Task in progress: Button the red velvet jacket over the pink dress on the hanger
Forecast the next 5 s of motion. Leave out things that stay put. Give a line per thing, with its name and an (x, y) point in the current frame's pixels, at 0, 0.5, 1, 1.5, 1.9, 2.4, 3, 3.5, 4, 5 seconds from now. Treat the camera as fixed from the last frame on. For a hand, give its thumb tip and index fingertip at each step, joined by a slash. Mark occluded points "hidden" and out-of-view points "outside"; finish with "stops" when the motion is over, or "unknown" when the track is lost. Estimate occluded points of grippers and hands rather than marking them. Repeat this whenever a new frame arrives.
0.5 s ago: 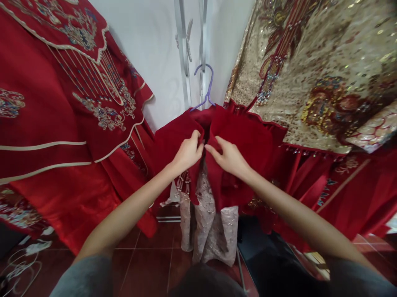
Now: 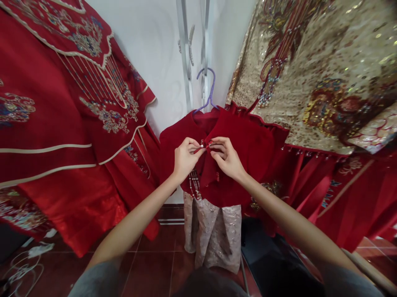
left hand: (206, 150)/(199, 146) (206, 149)/(204, 147) (208, 151)/(207, 149) (210, 148)/(210, 150) (205, 144)/(211, 147) (211, 144)/(221, 149) (187, 167)/(192, 170) (188, 169)/(184, 165) (189, 169)/(185, 163) (189, 168)/(189, 164)
right hand: (211, 153)/(214, 142) (211, 147)/(211, 143) (210, 147)/(211, 143) (212, 146)/(212, 140) (208, 168)/(219, 140) (234, 170)/(236, 157) (196, 171)/(199, 165) (195, 165)/(197, 166) (193, 164)/(196, 165) (193, 162)/(194, 163)

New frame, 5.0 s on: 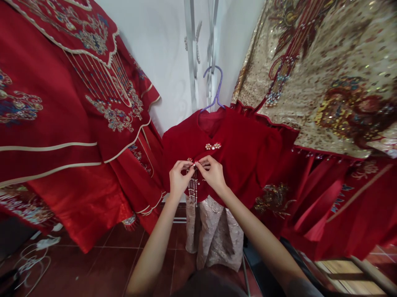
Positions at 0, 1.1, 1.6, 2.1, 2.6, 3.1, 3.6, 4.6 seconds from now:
left hand: (193, 168)/(194, 164) (199, 188)/(199, 181) (199, 187)/(198, 183) (193, 185)/(193, 181) (200, 185)/(200, 182) (199, 183)/(197, 182) (193, 165)/(193, 164) (215, 150)/(215, 145)
right hand: (198, 162)/(199, 163) (207, 184)/(209, 184) (204, 184)/(205, 183) (209, 185)/(209, 182) (206, 184)/(206, 181) (203, 184)/(206, 185) (207, 198)/(211, 196) (226, 212)/(230, 207)

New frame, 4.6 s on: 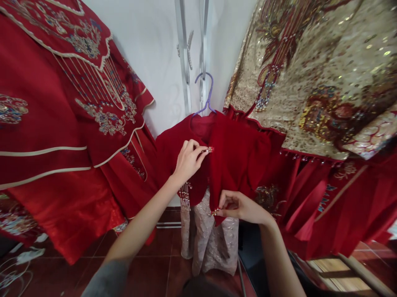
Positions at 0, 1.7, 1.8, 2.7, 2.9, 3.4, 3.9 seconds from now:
red velvet jacket: (214, 162) (202, 142) (178, 150) (167, 177) (174, 178) (171, 176) (156, 181)
pink floral dress: (208, 229) hidden hidden (213, 206) (215, 206) (212, 207) (207, 209)
left hand: (207, 153)/(207, 149) (162, 123)/(162, 123) (161, 122)/(161, 122) (171, 137)/(175, 136) (169, 136)/(175, 134) (168, 130)/(169, 129) (148, 150)/(149, 148)

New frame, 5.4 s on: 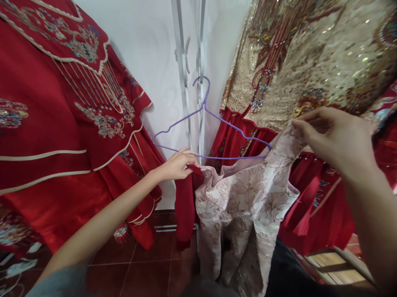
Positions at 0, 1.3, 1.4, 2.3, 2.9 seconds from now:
red velvet jacket: (185, 202) (150, 186) (152, 186) (159, 182) (159, 183)
pink floral dress: (239, 219) (211, 209) (211, 208) (216, 204) (219, 201)
left hand: (189, 169)/(199, 171) (151, 154)/(153, 152) (151, 153)/(153, 152) (156, 138)/(161, 136) (136, 121)/(136, 121)
right hand: (295, 124)/(296, 123) (245, 120)/(243, 119) (246, 120)/(244, 119) (246, 120)/(246, 121) (239, 123)/(239, 124)

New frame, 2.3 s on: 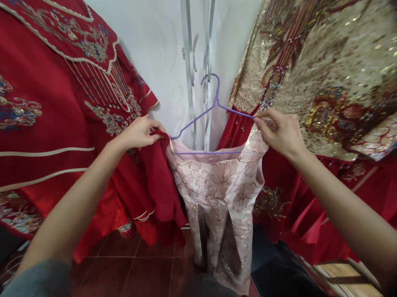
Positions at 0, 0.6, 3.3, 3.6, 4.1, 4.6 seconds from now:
red velvet jacket: (163, 181) (164, 182) (206, 144) (220, 141) (213, 140) (218, 163)
pink floral dress: (221, 208) (223, 204) (216, 239) stops
left hand: (162, 137)/(167, 136) (142, 120)/(142, 120) (168, 121)/(169, 122) (174, 124)/(175, 123) (175, 138)/(171, 133) (203, 140)/(198, 143)
right hand: (254, 121)/(255, 122) (247, 124)/(247, 124) (268, 132)/(274, 141) (301, 82)/(304, 107) (255, 145)/(266, 148) (212, 150)/(215, 153)

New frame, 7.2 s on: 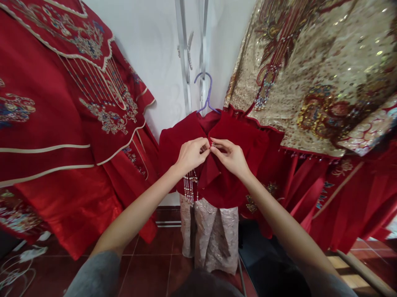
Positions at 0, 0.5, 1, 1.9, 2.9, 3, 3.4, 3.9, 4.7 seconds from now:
left hand: (209, 150)/(210, 152) (203, 150)/(211, 153) (187, 162)/(201, 163) (193, 168)/(187, 161) (190, 165)/(189, 161) (189, 164)/(189, 161) (186, 173)/(187, 171) (197, 177)/(199, 176) (205, 183)/(197, 171)
right hand: (212, 149)/(210, 139) (227, 170)/(232, 162) (202, 178)/(202, 171) (194, 165)/(197, 164) (193, 160)/(192, 159) (193, 159)/(192, 159) (206, 178)/(205, 177) (202, 186)/(205, 187) (211, 181)/(217, 184)

